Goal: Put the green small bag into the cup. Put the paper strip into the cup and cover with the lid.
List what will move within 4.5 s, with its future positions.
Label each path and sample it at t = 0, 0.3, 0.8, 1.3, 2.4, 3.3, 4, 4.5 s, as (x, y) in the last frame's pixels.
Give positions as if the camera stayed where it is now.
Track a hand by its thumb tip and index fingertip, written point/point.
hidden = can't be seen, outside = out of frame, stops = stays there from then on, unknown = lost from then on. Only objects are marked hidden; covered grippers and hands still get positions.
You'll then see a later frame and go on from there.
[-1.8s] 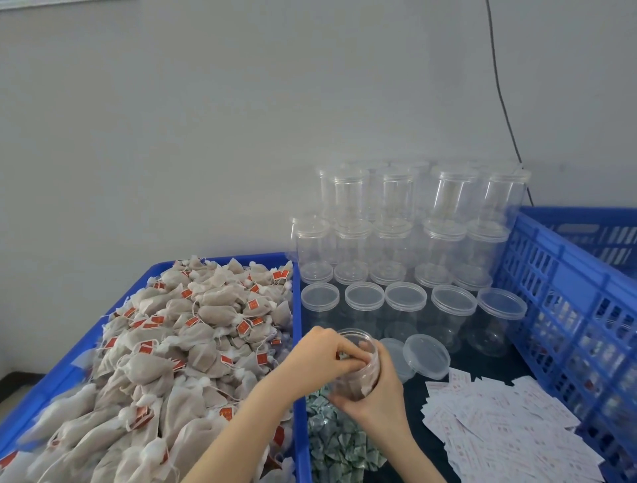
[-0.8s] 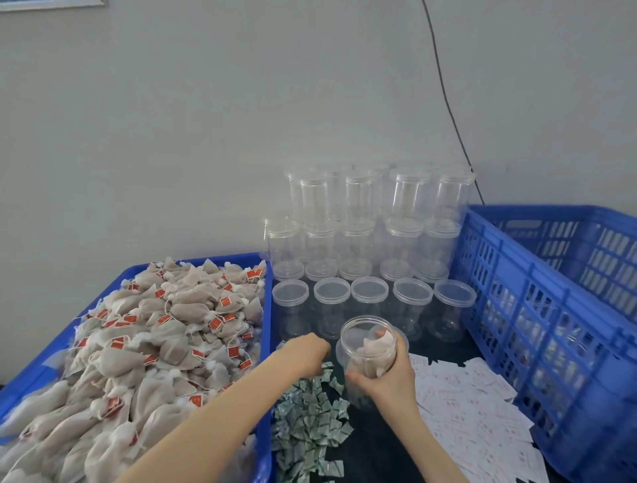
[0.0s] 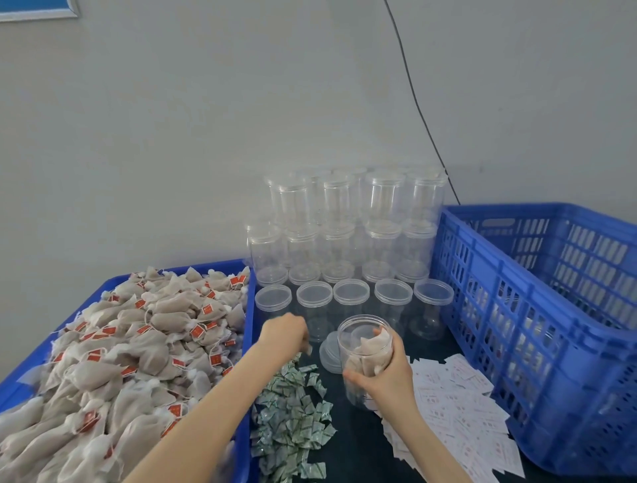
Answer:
clear plastic cup: (364, 357) (364, 357) (385, 354) (434, 341) (438, 345) (422, 349) (412, 325) (404, 317)
white tea bag with red tag: (374, 349) (373, 349) (395, 343) (446, 333) (450, 338) (433, 343) (427, 316) hidden
small green sachet: (308, 349) (351, 314) hidden hidden hidden hidden hidden hidden
white printed paper strip: hidden hidden hidden hidden (388, 374) (415, 331) (405, 304) (403, 295)
left hand: (306, 346)/(306, 339) (352, 319)/(347, 303) (376, 321)/(379, 324) (394, 392)/(388, 385) (392, 376)/(390, 375) (408, 319)/(415, 318) (425, 333)/(392, 272) (418, 327)/(399, 277)
right hand: (342, 379)/(369, 336) (341, 380)/(368, 337) (360, 377)/(390, 326) (407, 351)/(446, 311) (412, 358)/(451, 317) (395, 362)/(429, 319) (397, 341)/(418, 295) (390, 311)/(402, 272)

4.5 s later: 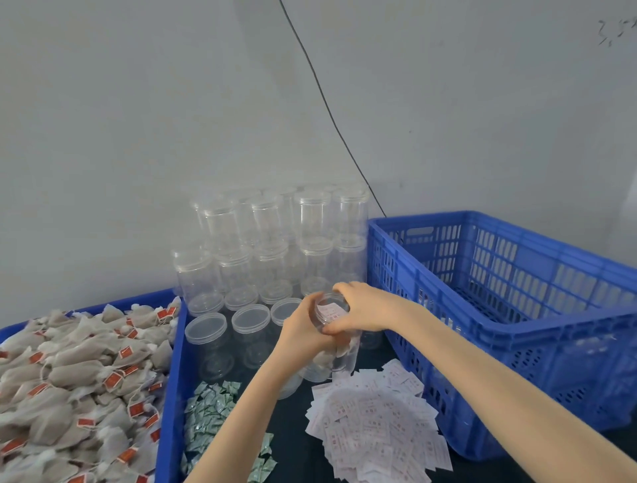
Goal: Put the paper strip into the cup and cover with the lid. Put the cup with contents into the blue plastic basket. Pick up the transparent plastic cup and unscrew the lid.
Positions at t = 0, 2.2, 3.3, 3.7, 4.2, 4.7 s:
clear plastic cup: (211, 352) (211, 352) (211, 352) (212, 346) (258, 326) (285, 332)
translucent round screw lid: (206, 328) (206, 328) (206, 328) (208, 316) (256, 293) (285, 296)
left hand: (344, 343)/(327, 294) (341, 263)/(351, 258) (223, 331)/(196, 318) (225, 321)/(192, 304) (271, 304)/(255, 273) (306, 305)/(290, 280)
right hand: (318, 330)/(331, 289) (403, 257)/(410, 256) (287, 338)/(287, 339) (283, 364)/(280, 365) (250, 348)/(263, 299) (261, 329)/(277, 304)

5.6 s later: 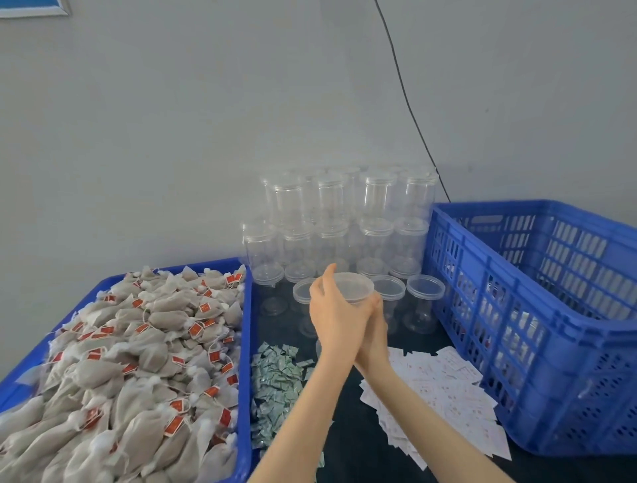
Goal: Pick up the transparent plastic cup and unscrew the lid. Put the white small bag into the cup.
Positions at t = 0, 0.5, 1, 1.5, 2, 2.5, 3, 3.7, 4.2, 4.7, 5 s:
clear plastic cup: (348, 321) (348, 339) (350, 352) (360, 339) (358, 337) (364, 339) (371, 344) (376, 349) (361, 357) (343, 358) (316, 342)
translucent round screw lid: (350, 287) (351, 296) (357, 309) (356, 310) (355, 310) (360, 316) (368, 320) (292, 327) (302, 337) hidden hidden
left hand: (376, 293)/(331, 260) (368, 313)/(340, 265) (357, 313)/(342, 278) (382, 312)/(331, 278) (377, 323)/(337, 280) (378, 338)/(350, 301) (378, 345)/(363, 291) (302, 336)/(270, 317) (308, 353)/(284, 324) (298, 323)/(292, 298) (260, 297)/(258, 278)
right hand: (342, 301)/(337, 303) (333, 337)/(349, 303) (345, 354)/(352, 317) (335, 347)/(361, 313) (333, 347)/(362, 309) (342, 355)/(374, 310) (349, 356)/(384, 314) (349, 358)/(383, 317) (340, 374)/(366, 324) (320, 374)/(345, 328) (295, 354)/(324, 308)

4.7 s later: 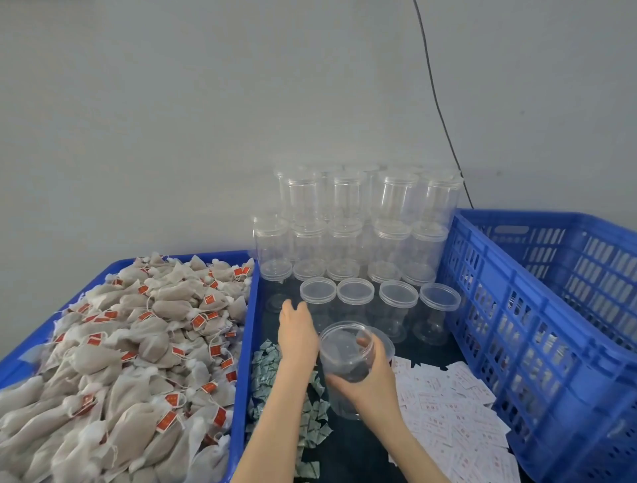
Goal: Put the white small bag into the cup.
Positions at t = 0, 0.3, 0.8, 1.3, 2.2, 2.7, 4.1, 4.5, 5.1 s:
clear plastic cup: (347, 367) (320, 347) (281, 352) (270, 354) (273, 351) (279, 354) (276, 350) (274, 353) (273, 356)
white tea bag with red tag: hidden hidden hidden hidden hidden (233, 336) (281, 348) (279, 351) (279, 354)
white tea bag with red tag: hidden hidden hidden hidden hidden hidden hidden (228, 337) (231, 307)
left hand: (303, 324)/(298, 297) (266, 294)/(265, 274) (222, 325)/(224, 313) (215, 289)/(210, 285) (235, 328)/(236, 324) (224, 345)/(239, 332) (223, 354)/(227, 348) (213, 347)/(218, 342) (229, 294)/(232, 293)
right hand: (321, 382)/(352, 334) (296, 358)/(330, 312) (259, 368)/(292, 314) (248, 377)/(279, 317) (250, 374)/(281, 319) (258, 376)/(289, 322) (256, 372)/(286, 320) (254, 376)/(283, 323) (253, 379)/(283, 326)

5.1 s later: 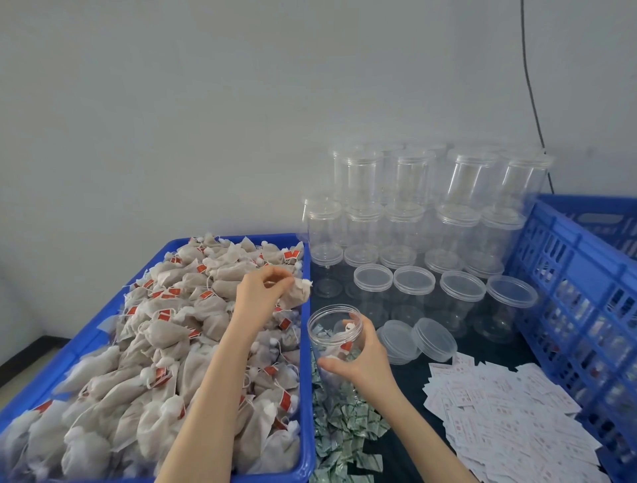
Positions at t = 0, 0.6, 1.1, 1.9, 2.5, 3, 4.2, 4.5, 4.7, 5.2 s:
clear plastic cup: (335, 344) (335, 341) (337, 344) (334, 346) (337, 346) (338, 345) (339, 347) (348, 345) (347, 347) (362, 353)
white tea bag with red tag: (294, 291) (337, 341) (339, 345) (336, 349) hidden hidden hidden hidden hidden hidden
white tea bag with red tag: hidden hidden hidden (297, 295) (336, 331) (337, 331) (338, 335) hidden hidden hidden
white tea bag with red tag: hidden hidden hidden hidden hidden hidden (340, 286) (350, 332) (349, 336) (362, 350)
left hand: (291, 278)/(295, 277) (327, 297)/(334, 293) (264, 344)/(268, 337) (294, 279)/(297, 262) (318, 288)/(327, 279) (273, 349)/(277, 336) (329, 286)/(333, 283) (332, 295)/(339, 285) (334, 301)/(347, 303) (370, 338)/(379, 342)
right hand: (316, 365)/(344, 313) (316, 361)/(342, 310) (317, 364)/(345, 312) (314, 370)/(340, 316) (316, 368)/(341, 315) (317, 368)/(344, 316) (320, 371)/(343, 323) (325, 369)/(353, 319) (326, 375)/(353, 322) (337, 376)/(357, 326)

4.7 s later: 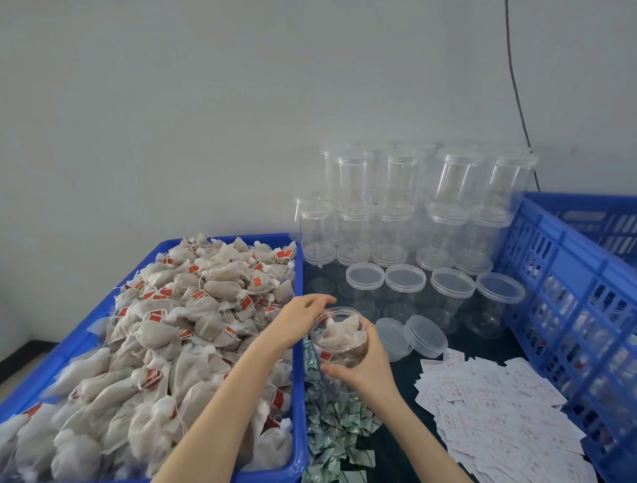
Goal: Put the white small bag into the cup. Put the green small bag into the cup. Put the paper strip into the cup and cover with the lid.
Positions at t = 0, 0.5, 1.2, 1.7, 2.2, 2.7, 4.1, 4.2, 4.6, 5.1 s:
clear plastic cup: (338, 345) (354, 350) (402, 349) (418, 365) (403, 380) (399, 381) (522, 359) (531, 362) (524, 363) (523, 363)
white tea bag with red tag: (340, 334) (354, 347) (402, 336) (416, 351) (403, 368) (399, 371) (521, 351) (530, 353) (523, 353) (522, 354)
small green sachet: hidden hidden hidden hidden hidden (342, 373) (533, 350) (542, 352) (533, 353) (531, 358)
left hand: (326, 299)/(339, 301) (362, 334)/(370, 339) (362, 338)/(358, 331) (346, 362)/(345, 364) (346, 346)/(348, 348) (339, 366)/(335, 364) (460, 390)/(449, 374) (461, 390)/(453, 371) (458, 367)/(453, 369) (446, 366)/(445, 371)
right hand: (318, 372)/(345, 320) (329, 373)/(348, 324) (377, 365)/(406, 319) (392, 380)/(423, 333) (380, 396)/(410, 350) (376, 401)/(404, 355) (488, 375)/(530, 326) (500, 377)/(540, 325) (490, 376)/(538, 331) (491, 378)/(537, 331)

